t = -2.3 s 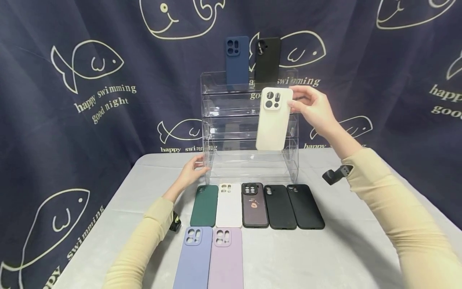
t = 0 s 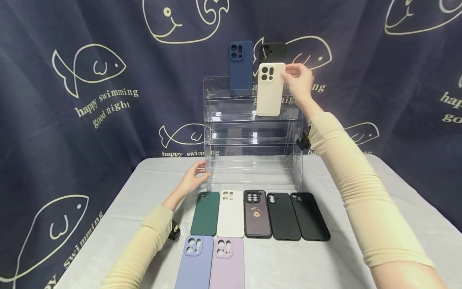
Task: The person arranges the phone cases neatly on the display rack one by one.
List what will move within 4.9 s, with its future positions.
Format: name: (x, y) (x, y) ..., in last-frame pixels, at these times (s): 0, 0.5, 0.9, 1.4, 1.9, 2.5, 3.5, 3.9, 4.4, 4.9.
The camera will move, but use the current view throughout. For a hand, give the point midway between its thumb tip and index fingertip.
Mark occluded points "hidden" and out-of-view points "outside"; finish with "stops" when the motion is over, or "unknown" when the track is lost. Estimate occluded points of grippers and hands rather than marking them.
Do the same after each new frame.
right hand: (289, 69) (292, 76) (294, 81) (288, 93) (282, 115) (273, 150) (247, 221) (239, 240) (242, 252) (243, 249)

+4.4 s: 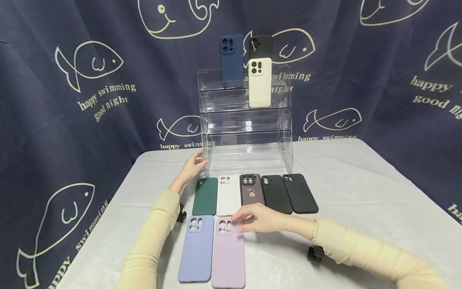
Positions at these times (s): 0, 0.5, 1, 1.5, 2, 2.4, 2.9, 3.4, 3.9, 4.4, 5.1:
lilac pink phone case: (229, 251) (229, 251) (229, 252) (228, 252) (230, 249) (232, 237) (236, 217) (239, 193) (240, 172) (239, 140) (239, 111)
right hand: (239, 226) (240, 224) (240, 229) (244, 232) (246, 227) (245, 211) (246, 192) (251, 168) (252, 146) (251, 115) (253, 85)

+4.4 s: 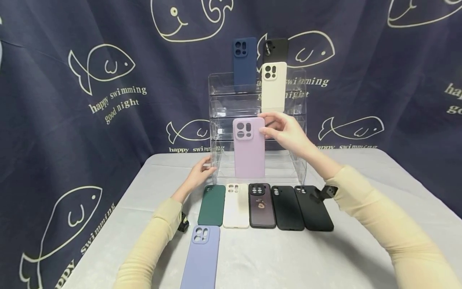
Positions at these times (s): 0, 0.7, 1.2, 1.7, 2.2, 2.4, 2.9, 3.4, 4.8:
lilac pink phone case: (249, 148) (251, 118) (248, 100) (248, 87) (249, 81) (248, 81) (246, 91) stops
right hand: (263, 123) (266, 91) (264, 74) (265, 62) (266, 58) (265, 61) (262, 70) (264, 76) (301, 115)

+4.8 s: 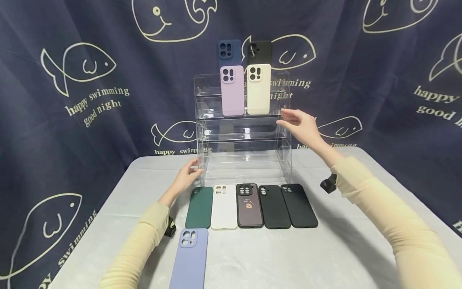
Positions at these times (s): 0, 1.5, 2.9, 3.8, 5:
left hand: (204, 164) (204, 164) (204, 165) (192, 189) (189, 236)
right hand: (285, 115) (295, 158) stops

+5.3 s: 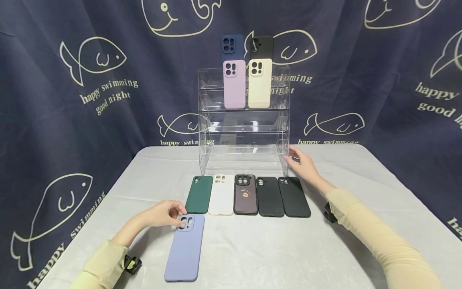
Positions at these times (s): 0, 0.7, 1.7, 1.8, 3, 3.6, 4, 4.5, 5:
periwinkle blue phone case: (185, 246) (187, 235) (199, 195) (200, 188) (223, 137) (232, 123) (240, 112) (250, 102) (258, 102)
left hand: (187, 222) (192, 208) (196, 170) (197, 165) (218, 116) (227, 102) (234, 91) (244, 82) (253, 83)

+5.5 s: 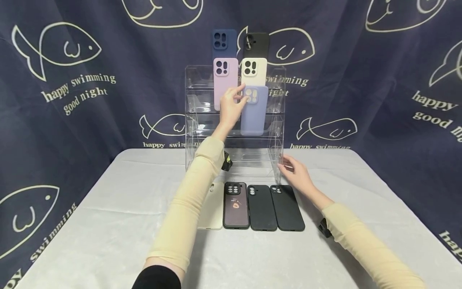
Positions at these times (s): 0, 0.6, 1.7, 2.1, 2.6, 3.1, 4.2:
left hand: (251, 89) (242, 100) (218, 128) (203, 136) (190, 150) (183, 165) (186, 184)

